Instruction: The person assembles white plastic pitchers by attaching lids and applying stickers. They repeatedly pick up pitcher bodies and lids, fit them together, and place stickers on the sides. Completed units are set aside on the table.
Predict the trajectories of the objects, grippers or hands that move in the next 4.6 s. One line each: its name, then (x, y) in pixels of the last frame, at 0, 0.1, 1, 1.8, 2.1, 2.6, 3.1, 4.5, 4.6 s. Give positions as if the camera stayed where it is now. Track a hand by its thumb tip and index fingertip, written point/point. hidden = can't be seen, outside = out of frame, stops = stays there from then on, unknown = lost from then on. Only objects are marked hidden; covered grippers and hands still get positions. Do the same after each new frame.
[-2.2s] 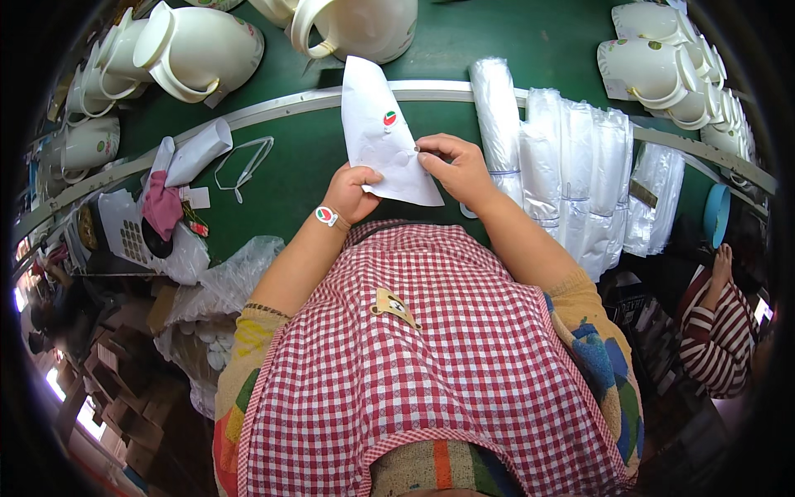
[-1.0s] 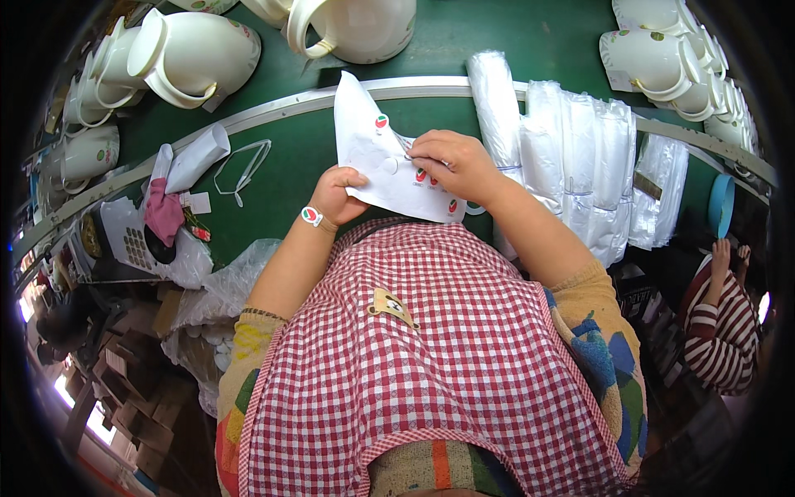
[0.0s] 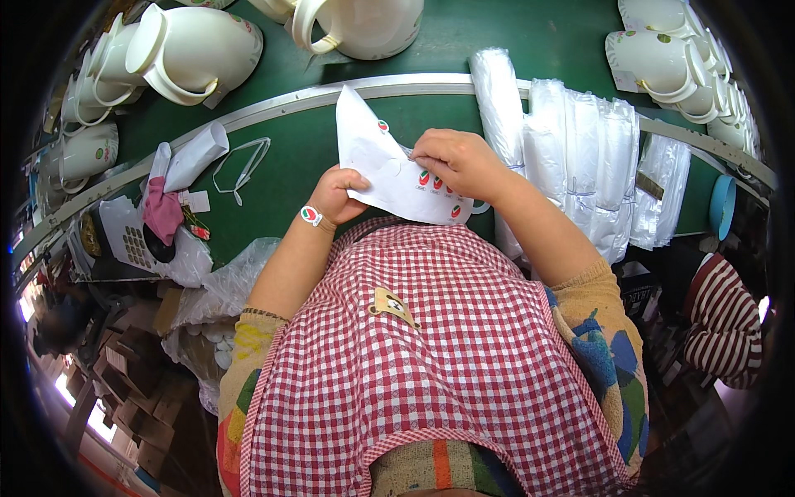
white sticker sheet: (390, 166) (390, 167) (410, 119) (382, 129) (382, 130) (390, 134) (427, 106) (371, 153) (379, 153)
red and green sticker: (407, 152) (407, 147) (349, 190) (324, 204) (327, 206) (322, 209) (357, 185) hidden hidden
left hand: (362, 185)/(389, 153) (363, 185)/(389, 153) (392, 156)/(401, 140) (371, 169)/(392, 145) (373, 170)/(393, 147) (367, 174)/(384, 150) (398, 178)/(412, 146) (364, 166)/(379, 156) (354, 171)/(376, 153)
right hand: (423, 162)/(417, 157) (423, 159)/(418, 154) (367, 198)/(344, 193) (425, 176)/(429, 165) (427, 176)/(429, 166) (459, 159)/(456, 157) (380, 194)/(364, 185) (402, 175)/(401, 139) (409, 166)/(413, 133)

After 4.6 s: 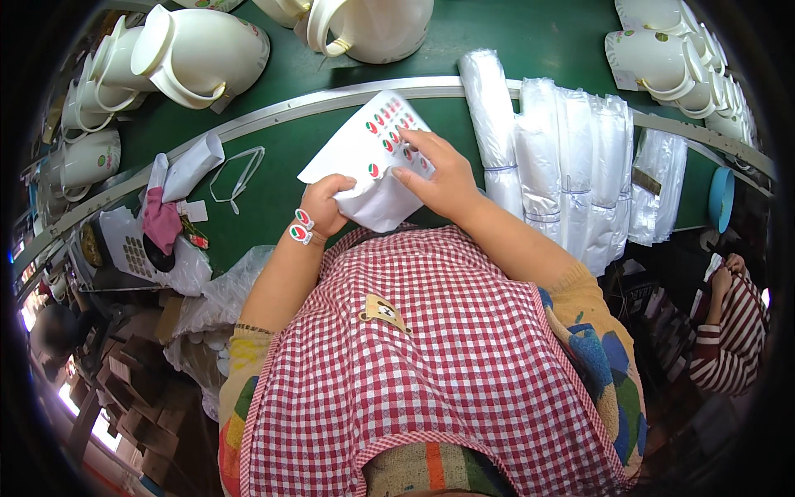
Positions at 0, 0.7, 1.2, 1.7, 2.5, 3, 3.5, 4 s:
white sticker sheet: (370, 159) (367, 174) (371, 178) (376, 175) (376, 175) (381, 172) (388, 170) (392, 142)
left hand: (347, 177)/(368, 159) (344, 184)/(367, 152) (346, 187)/(370, 157) (348, 187)/(373, 162) (343, 183)/(374, 151) (349, 183)/(379, 152) (356, 168)/(383, 153) (384, 190)/(381, 167)
right hand: (401, 170)/(404, 137) (400, 175)/(399, 160) (408, 170)/(402, 164) (412, 165)/(410, 161) (413, 173)/(411, 159) (422, 168)/(419, 160) (430, 165)/(425, 157) (432, 132)/(434, 129)

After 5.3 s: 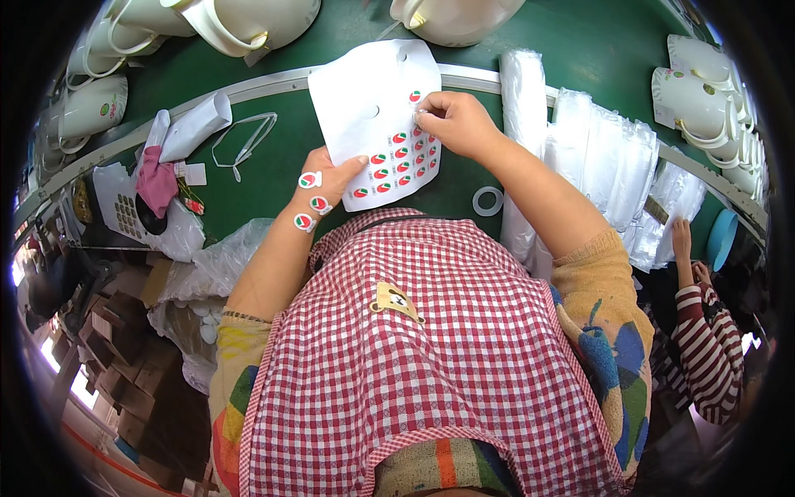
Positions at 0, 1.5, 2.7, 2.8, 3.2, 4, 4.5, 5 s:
white sticker sheet: (376, 122) (379, 135) (391, 130) (391, 130) (383, 116) stops
red and green sticker: (360, 193) (366, 195) (404, 197) (403, 197) (381, 181) (381, 181) hidden hidden
red and green sticker: hidden hidden (401, 158) (404, 158) (423, 148) (319, 190) (412, 174) (401, 171)
red and green sticker: (309, 180) (317, 175) (337, 187) (337, 187) (297, 191) (299, 192) (377, 200) (371, 197)
left hand: (366, 160)/(364, 149) (368, 161)/(368, 148) (391, 167)/(391, 160) (388, 168)/(389, 160) (329, 154)/(305, 137) (352, 165)/(350, 152) (434, 181)/(439, 166) (418, 169)/(421, 162)
right hand: (418, 119)/(422, 120) (450, 163)/(458, 166) (405, 169)/(405, 166) (407, 167)/(406, 166) (436, 157)/(436, 154) (466, 173)/(444, 143) (468, 233)/(430, 165) (449, 209)/(414, 164)

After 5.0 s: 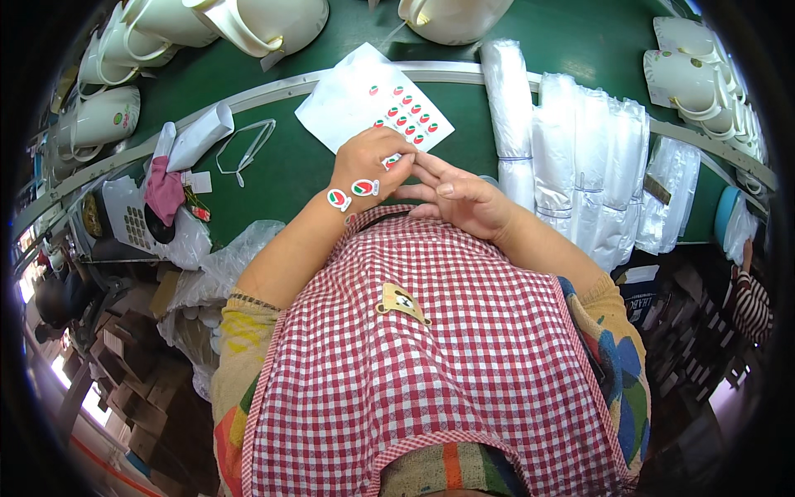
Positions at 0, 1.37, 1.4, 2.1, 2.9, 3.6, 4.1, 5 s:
white sticker sheet: (374, 104) (374, 118) (375, 118) (373, 122) (375, 118) (365, 114) (367, 109) (403, 127)
red and green sticker: hidden (380, 177) (380, 177) (371, 180) (393, 171) (405, 169) (410, 168) (514, 157)
red and green sticker: (391, 162) hidden hidden hidden (355, 187) (366, 184) (372, 185) (308, 114)
red and green sticker: (364, 188) hidden hidden hidden hidden hidden hidden (288, 114)
left hand: (408, 158)/(410, 151) (333, 123)/(336, 116) (334, 126)/(338, 118) (347, 165)/(345, 162) (383, 168)/(387, 165) (399, 169)/(406, 166) (404, 170)/(408, 168) (353, 78)/(357, 65)
right hand: (437, 188)/(404, 154) (414, 176)/(407, 156) (415, 176)/(408, 156) (408, 174)/(398, 147) (406, 181)/(410, 173) (406, 179)/(413, 174) (413, 176)/(418, 174) (527, 154)/(519, 152)

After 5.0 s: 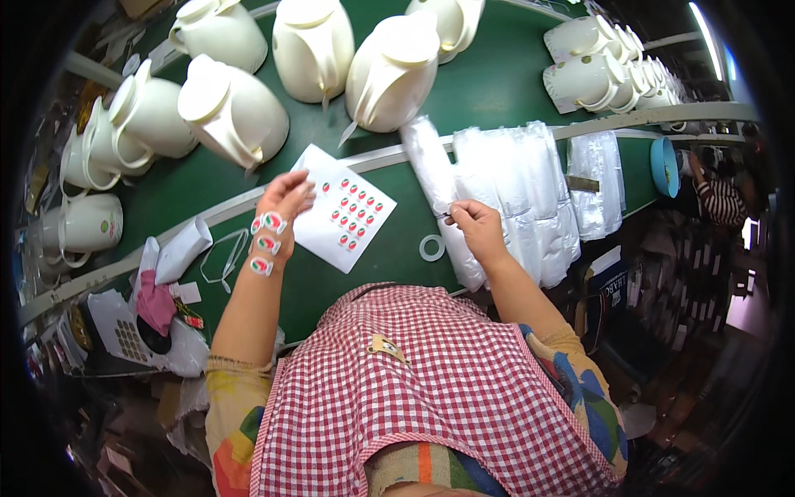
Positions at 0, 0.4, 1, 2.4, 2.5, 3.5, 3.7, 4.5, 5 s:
white plastic pitcher: (391, 75) (401, 70) (439, 165) (442, 167) (458, 162) (547, 37) (552, 34) (563, 38) (563, 38)
white plastic pitcher: (447, 22) (447, 22) (447, 22) (447, 22) (447, 22) (447, 22) (447, 22) (479, 39) (480, 127)
red and green sticker: (443, 215) (481, 171) (487, 178) (472, 194) (470, 195) hidden hidden hidden hidden
red and green sticker: (275, 221) (348, 126) (401, 107) (417, 102) (436, 108) (390, 144) (438, 67) (494, 73) (522, 158)
red and green sticker: (258, 224) (328, 120) hidden hidden hidden hidden (417, 59) (458, 67) (417, 83)
left hand: (304, 186)/(303, 173) (384, 109)/(384, 102) (440, 95)/(439, 95) (442, 93)/(449, 99) (473, 103)/(473, 102) (417, 124)/(413, 114) (463, 48)/(447, 34) (506, 69)/(503, 63) (491, 76)/(490, 86)
right hand: (452, 209)/(446, 210) (491, 173)/(484, 173) (497, 188)/(499, 181) (474, 212)/(476, 178) (521, 154)/(520, 136) (562, 39)/(570, 42) (562, 41)/(572, 43) (503, 75)/(494, 70) (529, 154)/(524, 156)

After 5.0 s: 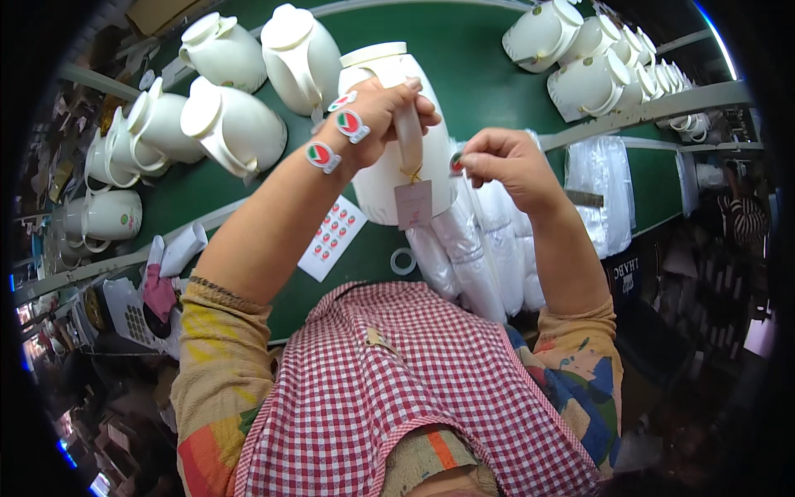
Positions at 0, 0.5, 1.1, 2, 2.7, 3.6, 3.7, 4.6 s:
white plastic pitcher: (395, 137) (390, 188) (395, 186) (424, 90) (516, 66) stops
white plastic pitcher: (302, 60) (302, 60) (302, 60) (302, 60) (302, 60) (302, 60) (310, 56) (408, 129)
red and green sticker: (457, 164) (418, 255) (411, 225) (439, 162) hidden hidden hidden hidden
red and green sticker: (343, 101) hidden hidden (430, 105) hidden (410, 122) (425, 125) (444, 167)
left hand: (419, 80)/(423, 91) (379, 128)/(385, 131) (390, 118)/(395, 120) (496, 96)/(495, 101) (511, 105)/(508, 90) (312, 99)/(296, 99) (323, 92)/(318, 89) (395, 72)/(403, 77)
right hand: (464, 159)/(461, 162) (420, 258)/(418, 260) (415, 223)/(417, 225) (482, 203)/(486, 185) (518, 149)/(517, 139) (422, 123)/(421, 122) (433, 128)/(433, 128) (448, 162)/(450, 165)

